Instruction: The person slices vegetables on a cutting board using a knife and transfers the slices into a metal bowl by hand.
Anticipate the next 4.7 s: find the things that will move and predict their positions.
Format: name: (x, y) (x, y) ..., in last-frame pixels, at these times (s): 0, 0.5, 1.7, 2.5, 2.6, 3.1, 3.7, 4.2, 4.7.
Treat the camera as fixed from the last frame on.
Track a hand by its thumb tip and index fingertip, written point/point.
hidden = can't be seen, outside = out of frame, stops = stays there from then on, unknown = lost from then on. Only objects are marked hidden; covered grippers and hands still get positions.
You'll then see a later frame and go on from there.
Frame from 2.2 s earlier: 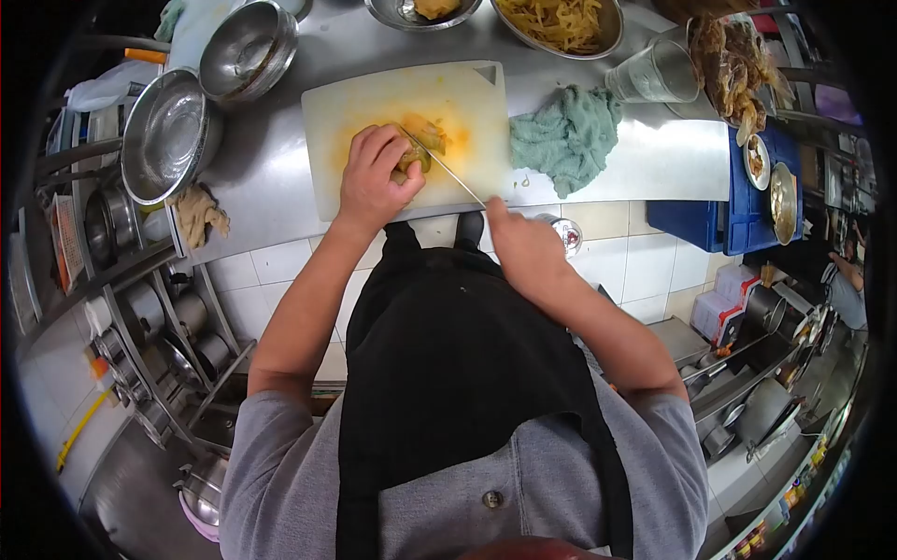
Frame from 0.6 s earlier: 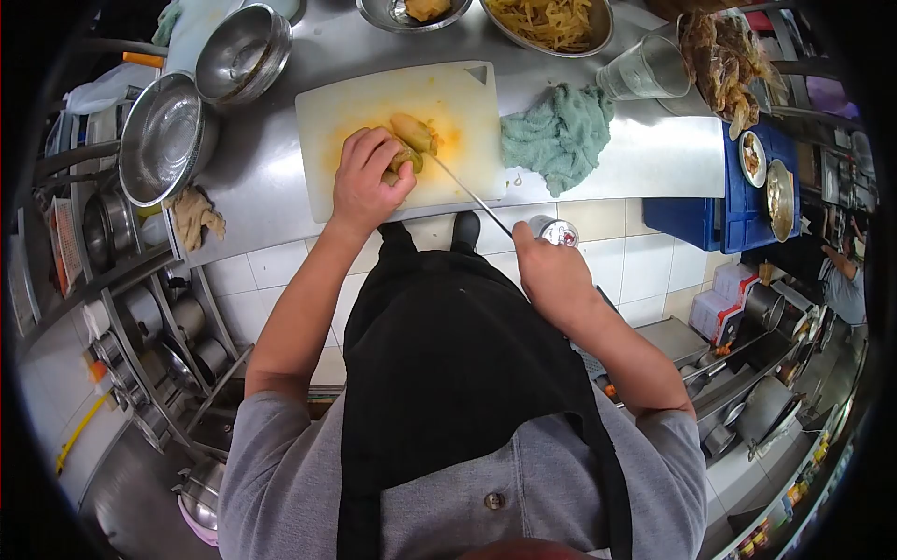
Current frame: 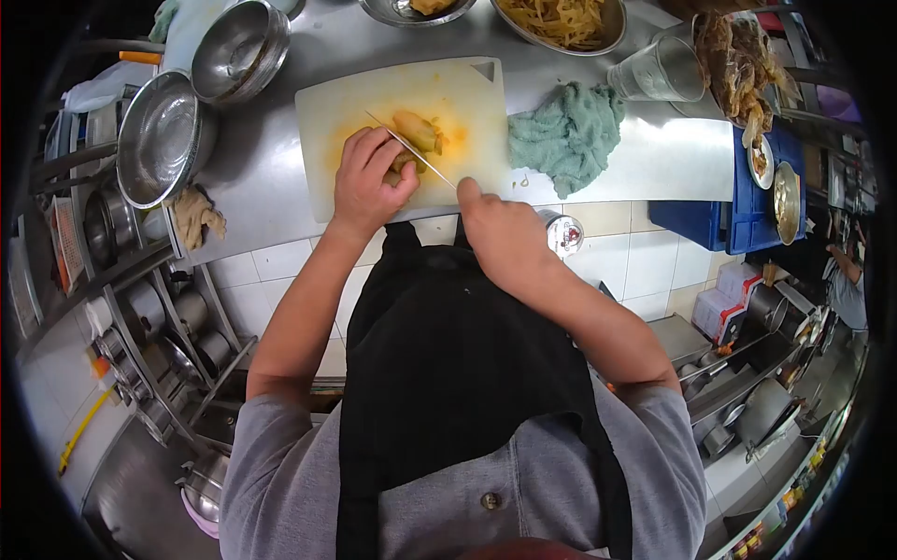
kitchen knife with black handle: (440, 175) (450, 179) (461, 194) (494, 224) (495, 227) (511, 224) (523, 211) (515, 205) (509, 185)
chunk of yellow-green pickled vegetable: (398, 164) (396, 165) (393, 164) (387, 165) (380, 160) (369, 169) (354, 180) stops
bunch of yellow vegetable slices: (419, 132) (419, 132) (419, 132) (419, 132) (419, 132) (422, 142) (455, 138) stops
left hand: (405, 163)/(403, 144) (406, 165)/(401, 148) (403, 163)/(395, 145) (391, 161)/(386, 145) (379, 152)/(377, 134) (402, 141)/(414, 125) (429, 150)/(446, 127) (451, 156)/(459, 139) (453, 154)/(460, 135)
right hand: (494, 229)/(486, 212) (491, 218)/(485, 202) (498, 231)/(493, 218) (540, 275)/(539, 261) (538, 276)/(538, 262) (535, 276)/(541, 260) (538, 249)/(545, 233) (536, 248)/(538, 235) (538, 234)/(537, 216)

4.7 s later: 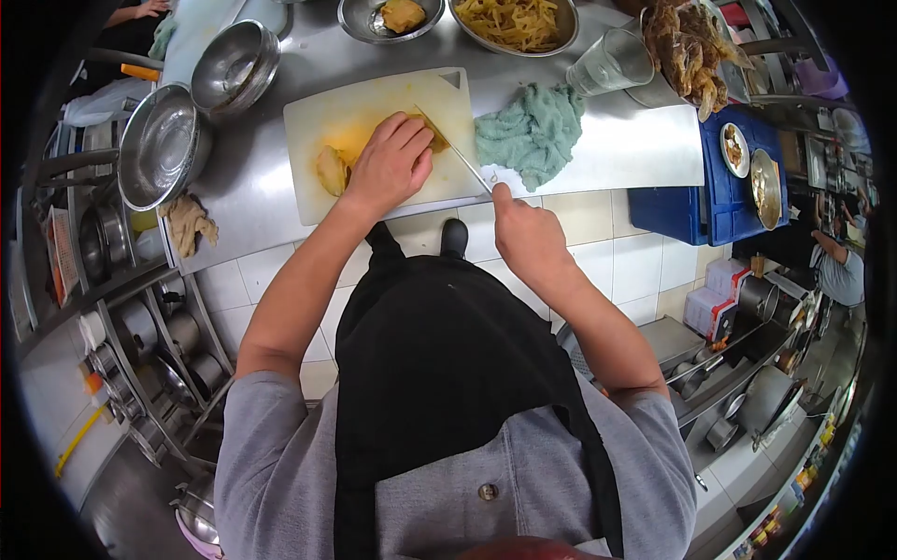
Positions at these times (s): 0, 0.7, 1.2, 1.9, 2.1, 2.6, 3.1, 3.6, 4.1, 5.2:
kitchen knife with black handle: (478, 179) (486, 171) (480, 175) (487, 178) (459, 150) (493, 179) (506, 202) (457, 152) (509, 200) (505, 202)
left hand: (425, 153)/(430, 135) (446, 185)/(426, 129) (429, 154)/(435, 135) stops
right hand: (508, 223)/(506, 206) (514, 219)/(514, 202) (513, 216)/(509, 201) (526, 219)/(521, 205) (498, 186)/(491, 172) (534, 222)/(527, 207) (547, 244)/(540, 229) (494, 184)/(489, 170) (545, 238)/(540, 224) (544, 245)/(537, 228)

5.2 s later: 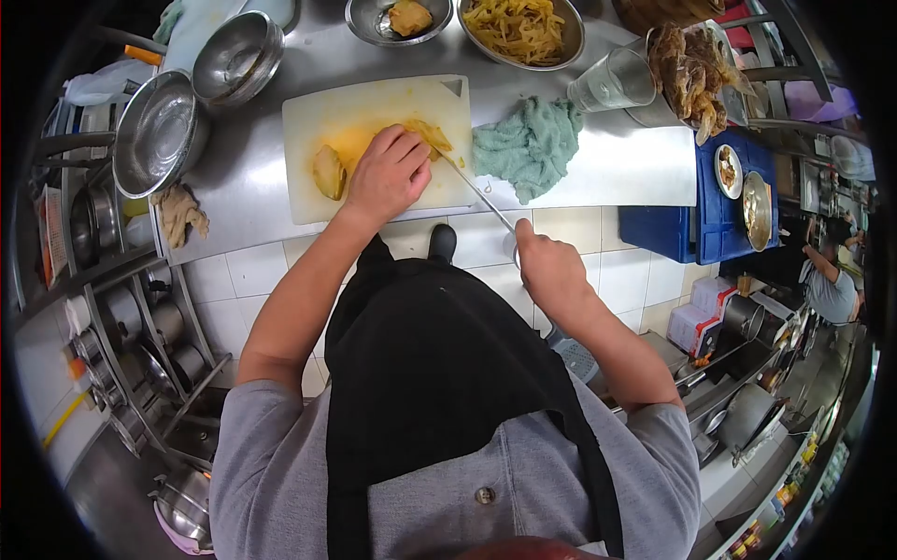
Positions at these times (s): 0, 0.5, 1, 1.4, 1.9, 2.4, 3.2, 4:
kitchen knife with black handle: (498, 213) (462, 175) (467, 181) (489, 208) (448, 166) (486, 201) (485, 201) (478, 198)
right hand: (534, 258)/(528, 241) (496, 214)/(490, 197) (504, 220)/(499, 205) (523, 248)/(519, 234) (488, 201)/(482, 188) (524, 243)/(520, 229) (525, 244)/(519, 229) (517, 238)/(513, 221)

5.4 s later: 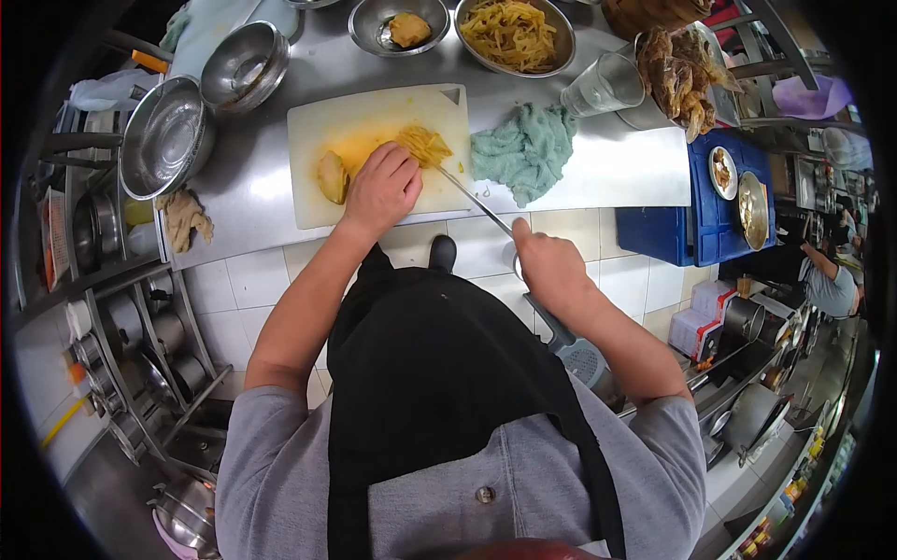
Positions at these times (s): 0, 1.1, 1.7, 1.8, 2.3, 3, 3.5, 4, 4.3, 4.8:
kitchen knife with black handle: (495, 218) (468, 199) (457, 196) (480, 218) (450, 190) (459, 203) (473, 220) (465, 224) (467, 220) (450, 198)
left hand: (416, 171)/(415, 164) (414, 173)/(412, 165) (411, 177)/(411, 168) (411, 174)/(409, 165) (409, 175)/(409, 169) (409, 175)/(408, 170) (392, 192)/(393, 176) (399, 186)/(400, 169) stops
right hand: (536, 256)/(528, 242) (504, 232)/(499, 218) (496, 229)/(490, 218) (519, 251)/(512, 237) (490, 220)/(481, 207) (499, 232)/(492, 220) (509, 251)/(503, 236) (492, 252)/(493, 240) (495, 250)/(496, 237) (485, 229)/(480, 214)

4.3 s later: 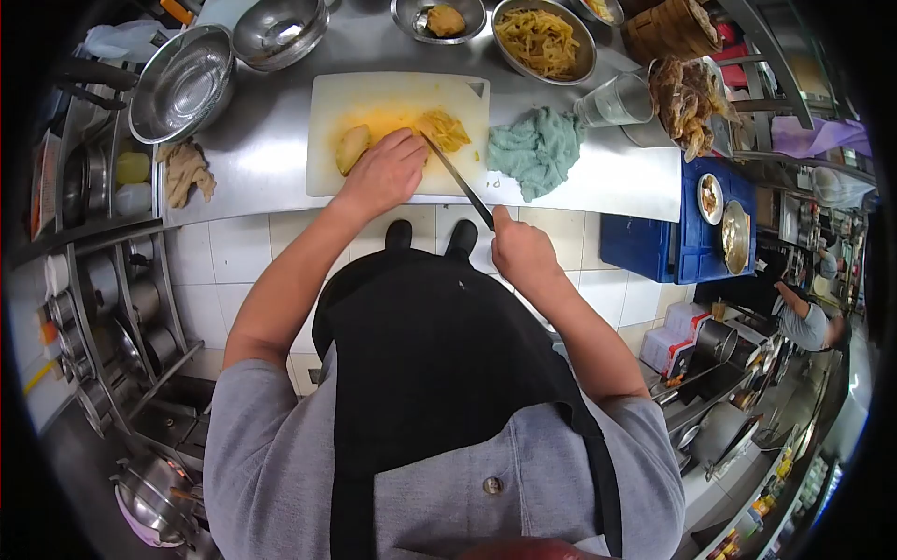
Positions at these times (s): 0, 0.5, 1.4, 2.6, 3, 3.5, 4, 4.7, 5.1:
kitchen knife with black handle: (478, 206) (464, 183) (481, 212) (458, 190) (466, 193) (491, 214) (469, 201) (472, 206) (457, 191)
right hand: (502, 237)/(504, 225) (494, 216)/(491, 201) (512, 250)/(510, 237) (489, 225)/(485, 213) (499, 227)/(494, 213) (522, 254)/(519, 238) (503, 238)/(497, 223) (507, 240)/(502, 226) (494, 224)/(487, 209)

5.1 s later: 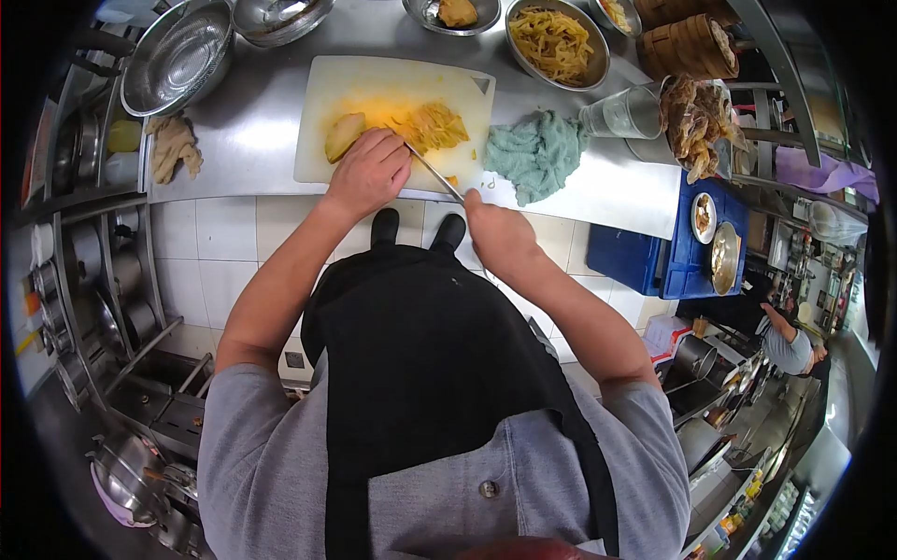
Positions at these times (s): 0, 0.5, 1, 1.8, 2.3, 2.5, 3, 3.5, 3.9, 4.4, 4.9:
kitchen knife with black handle: (450, 189) (460, 202) (458, 202) (450, 188) (495, 163) (499, 174) (473, 166) (466, 184) (582, 111) (595, 99) (556, 159)
bunch of yellow vegetable slices: (432, 126) (430, 127) (431, 128) (432, 127) (450, 127) (443, 131) (438, 124) (422, 114) (557, 21) (574, 42) hidden
left hand: (406, 161)/(407, 154) (403, 161)/(403, 156) (399, 165)/(400, 161) (401, 165)/(403, 157) (428, 147)/(448, 121) (414, 137)/(420, 98) (443, 144)/(413, 101) (437, 129)/(415, 97) (556, 34)/(550, 11) (556, 13)/(558, 8) (369, 54)/(365, 34)
right hand: (485, 227)/(479, 211) (496, 239)/(490, 222) (493, 241)/(488, 222) (481, 220)/(478, 204) (522, 198)/(520, 158) (527, 216)/(526, 189) (491, 214)/(492, 196) (474, 207)/(474, 193) (572, 129)/(564, 124) (584, 146)/(598, 129) (560, 188)/(563, 169)

